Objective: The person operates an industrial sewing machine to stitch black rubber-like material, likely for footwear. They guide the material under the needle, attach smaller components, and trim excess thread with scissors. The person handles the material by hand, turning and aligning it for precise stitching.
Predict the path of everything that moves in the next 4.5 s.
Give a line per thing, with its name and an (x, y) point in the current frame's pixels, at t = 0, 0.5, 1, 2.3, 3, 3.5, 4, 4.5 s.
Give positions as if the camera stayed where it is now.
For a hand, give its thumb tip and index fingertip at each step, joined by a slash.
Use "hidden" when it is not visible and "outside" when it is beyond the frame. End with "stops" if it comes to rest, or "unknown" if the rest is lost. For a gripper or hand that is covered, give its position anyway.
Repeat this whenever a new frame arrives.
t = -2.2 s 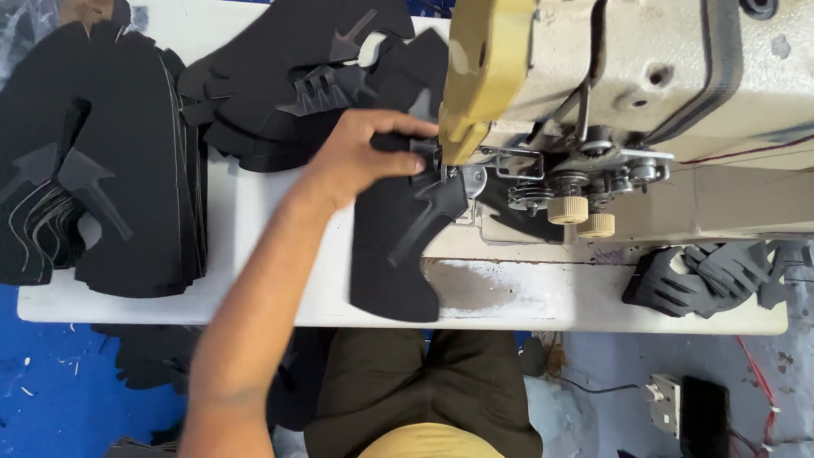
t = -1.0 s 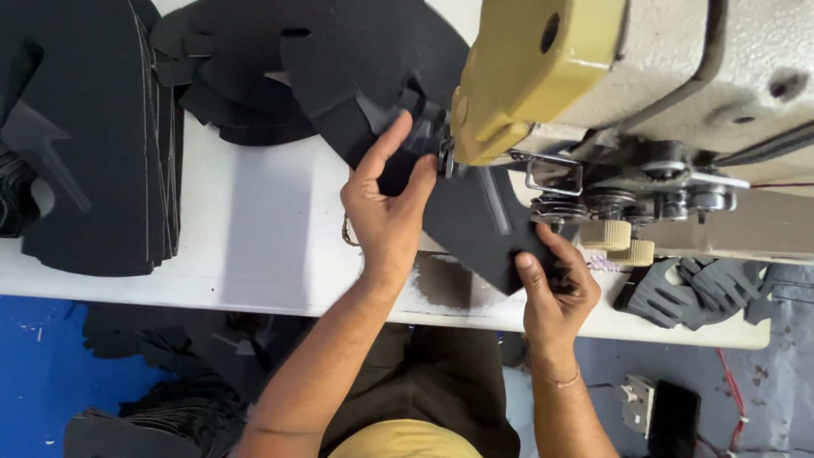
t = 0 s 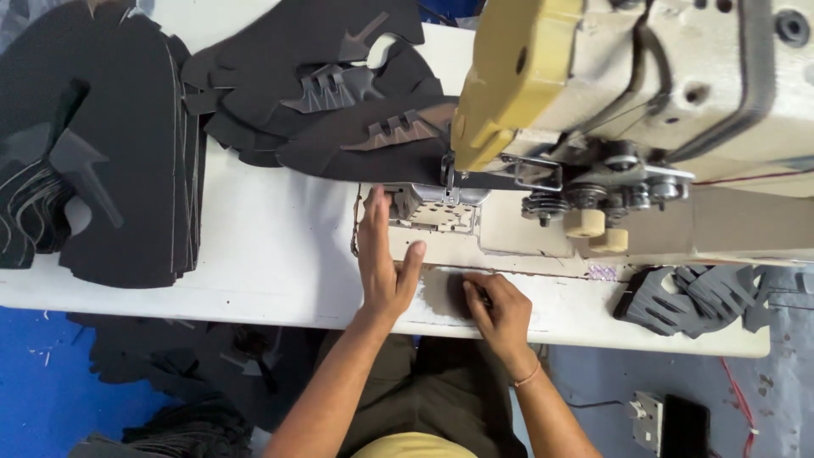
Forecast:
black shoe upper with arrow marks: (86, 134) (86, 134) (86, 134) (86, 134) (105, 131) (204, 252) (381, 309) (375, 313)
gray pronged overlay piece: hidden hidden hidden (448, 299) (467, 280) (568, 288) (537, 295) (345, 313)
small black thread snips: (485, 298) (472, 297) hidden (515, 297) (512, 300) (611, 314) (575, 325) (399, 317)
left hand: (419, 241)/(375, 197) (405, 259)/(388, 226) (404, 253)/(381, 218) (425, 302)/(428, 306) (43, 102)/outside (95, 367)/(139, 311) (326, 345)/(332, 326) (327, 355)/(333, 342)
right hand: (468, 285)/(469, 276) (456, 286)/(460, 279) (469, 305)/(472, 290) (488, 302)/(489, 277) (481, 301)/(486, 295) (577, 312)/(586, 306) (543, 316)/(556, 314) (365, 331)/(368, 314)

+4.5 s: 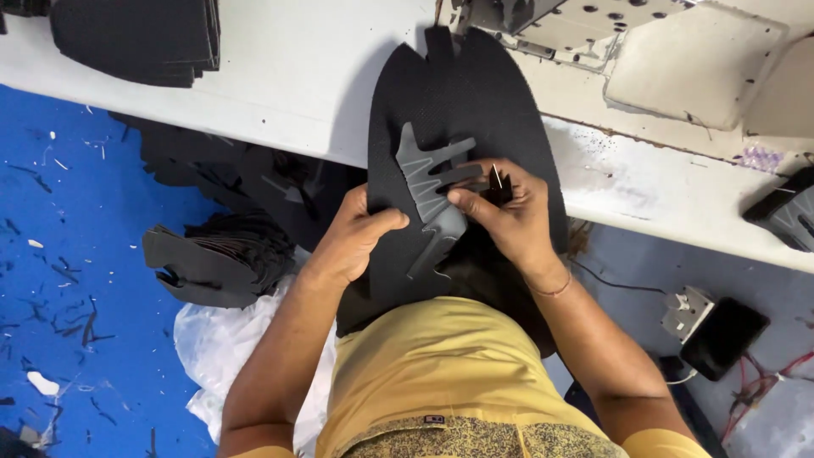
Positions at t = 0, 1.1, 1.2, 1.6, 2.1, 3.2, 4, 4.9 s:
black shoe upper with arrow marks: (458, 172) (468, 180) (467, 180) (472, 180) (482, 179) stops
gray pronged overlay piece: (430, 172) (435, 197) (435, 197) (440, 198) (454, 216) (455, 231) (455, 216) (462, 223)
small black thread snips: (500, 184) (516, 204) (515, 204) (518, 206) (534, 213) (541, 211) (531, 232) (541, 221)
left hand: (405, 218)/(412, 204) (428, 234)/(426, 216) (428, 233)/(427, 216) (430, 235)/(428, 219) (435, 251)/(434, 231) (438, 265)/(435, 248) (436, 254)/(435, 236) (441, 261)/(439, 243)
right hand: (454, 196)/(459, 176) (479, 213)/(484, 212) (480, 212)/(484, 212) (487, 213)/(487, 211) (489, 220)/(494, 209) (499, 208)/(505, 216) (484, 252)/(493, 182) (507, 237)/(504, 189)

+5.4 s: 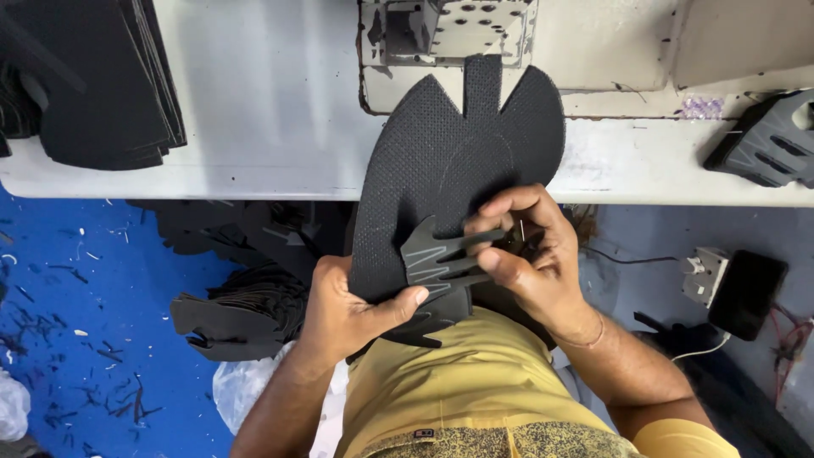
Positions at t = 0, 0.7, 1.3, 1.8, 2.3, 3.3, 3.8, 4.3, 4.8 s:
black shoe upper with arrow marks: (450, 206) (455, 209) (467, 214) (470, 218) (479, 230) (436, 155) (381, 110) (397, 121) (465, 109)
gray pronged overlay piece: (439, 261) (441, 261) (449, 283) (453, 278) (459, 287) (447, 165) (405, 120) (419, 106) (474, 96)
small black thread snips: (524, 237) (531, 246) (540, 260) (544, 256) (547, 262) (546, 177) (500, 148) (525, 113) (585, 46)
left hand: (419, 295)/(416, 278) (422, 290)/(420, 269) (430, 279)/(412, 257) (432, 274)/(431, 240) (440, 279)/(443, 246) (447, 142)/(480, 96) (411, 98)/(459, 52) (415, 83)/(444, 34) (461, 97)/(467, 48)
right hand: (477, 254)/(491, 216) (473, 247)/(485, 233) (480, 260)/(492, 242) (491, 259)/(495, 245) (492, 266)/(504, 258) (499, 161)/(517, 145) (460, 126)/(475, 116) (473, 98)/(487, 73) (524, 65)/(530, 36)

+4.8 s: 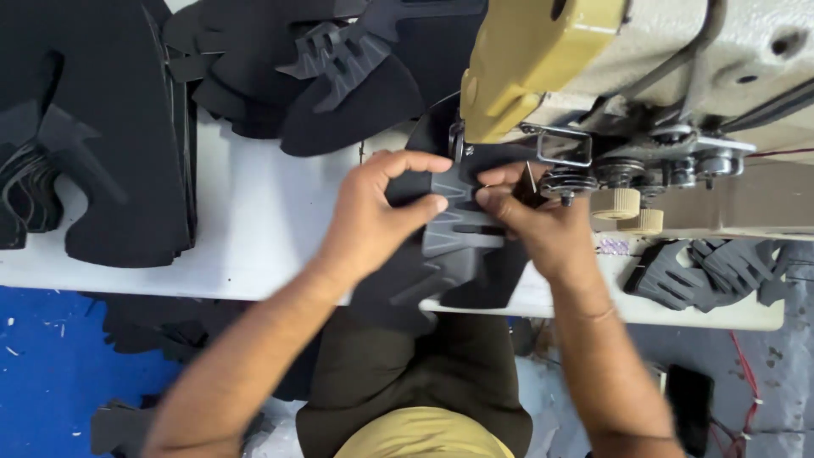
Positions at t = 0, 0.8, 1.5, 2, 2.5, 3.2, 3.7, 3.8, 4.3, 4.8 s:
black shoe upper with stitched overlay: (379, 71) (379, 71) (379, 71) (379, 71) (346, 6) outside outside outside (320, 56) (320, 56)
black shoe upper with arrow marks: (443, 223) (436, 219) (416, 219) (403, 210) (422, 214) (422, 214) (422, 214) (422, 214) (422, 214) (436, 223)
gray pronged overlay piece: (455, 214) (451, 207) (445, 205) (430, 199) (430, 204) (430, 204) (430, 204) (430, 204) (430, 204) (441, 215)
small black thread snips: (529, 186) (524, 176) (523, 185) (504, 196) hidden hidden hidden hidden (620, 255) (554, 248)
left hand: (444, 214)/(448, 180) (436, 191)/(430, 165) (435, 172)/(436, 145) (423, 172)/(451, 98) (420, 31)/(428, 29) (432, 82)/(450, 41) (391, 89)/(420, 41) (349, 61)/(346, 5) (301, 175)/(302, 159) (388, 245)/(409, 223)
right hand: (487, 194)/(490, 176) (482, 184)/(489, 169) (482, 182)/(486, 175) (469, 181)/(473, 178) (517, 120)/(507, 98) (516, 102)/(510, 70) (509, 93)/(525, 48) (540, 109)/(558, 71) (605, 251)/(588, 260) (521, 234)/(530, 215)

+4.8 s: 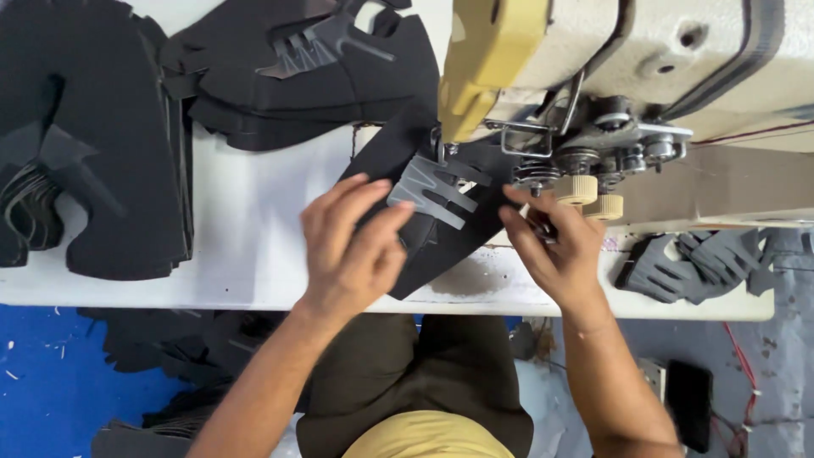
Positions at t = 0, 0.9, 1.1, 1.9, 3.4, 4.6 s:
black shoe upper with arrow marks: (426, 201) (413, 181) stops
gray pronged overlay piece: (430, 191) (446, 182) (445, 177) (443, 177) (440, 170) (441, 167)
small black thread snips: (541, 224) (502, 172) (498, 164) (489, 189) stops
left hand: (381, 224)/(399, 198) (454, 154)/(440, 156) (446, 158)/(436, 154) (447, 157)/(428, 154) (434, 155)/(429, 147) (433, 153)/(427, 144)
right hand: (509, 212)/(516, 192) (483, 180)/(475, 156) (473, 175)/(470, 149) (483, 164)/(464, 155) (473, 181)/(465, 154) (464, 173)/(464, 155)

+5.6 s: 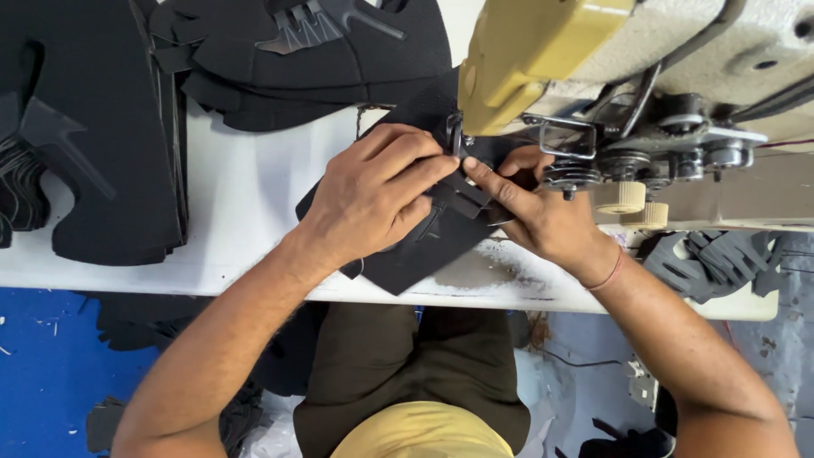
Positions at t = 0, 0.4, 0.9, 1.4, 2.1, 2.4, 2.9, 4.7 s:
black shoe upper with arrow marks: (413, 191) (414, 186) (407, 192) (415, 195) (423, 180) (424, 176) (446, 169) (459, 169)
gray pronged overlay piece: (455, 191) (453, 194) (446, 193) (425, 190) (421, 168) (424, 166) (452, 188) (459, 177)
small black thread snips: (499, 216) (525, 192) (492, 218) (472, 241) (458, 224) (461, 223) (512, 206) hidden
left hand: (427, 191)/(447, 163) (427, 195)/(449, 165) (430, 196)/(446, 165) (427, 146)/(440, 101) (433, 134)/(468, 91) (436, 138)/(466, 99) (441, 163)/(423, 110) (445, 161)/(434, 107)
right hand: (497, 206)/(470, 165) (505, 192)/(487, 155) (503, 203)/(461, 168) (476, 241)/(450, 184) (451, 217)/(447, 165) (453, 216)/(448, 163) (502, 207)/(481, 163) unknown

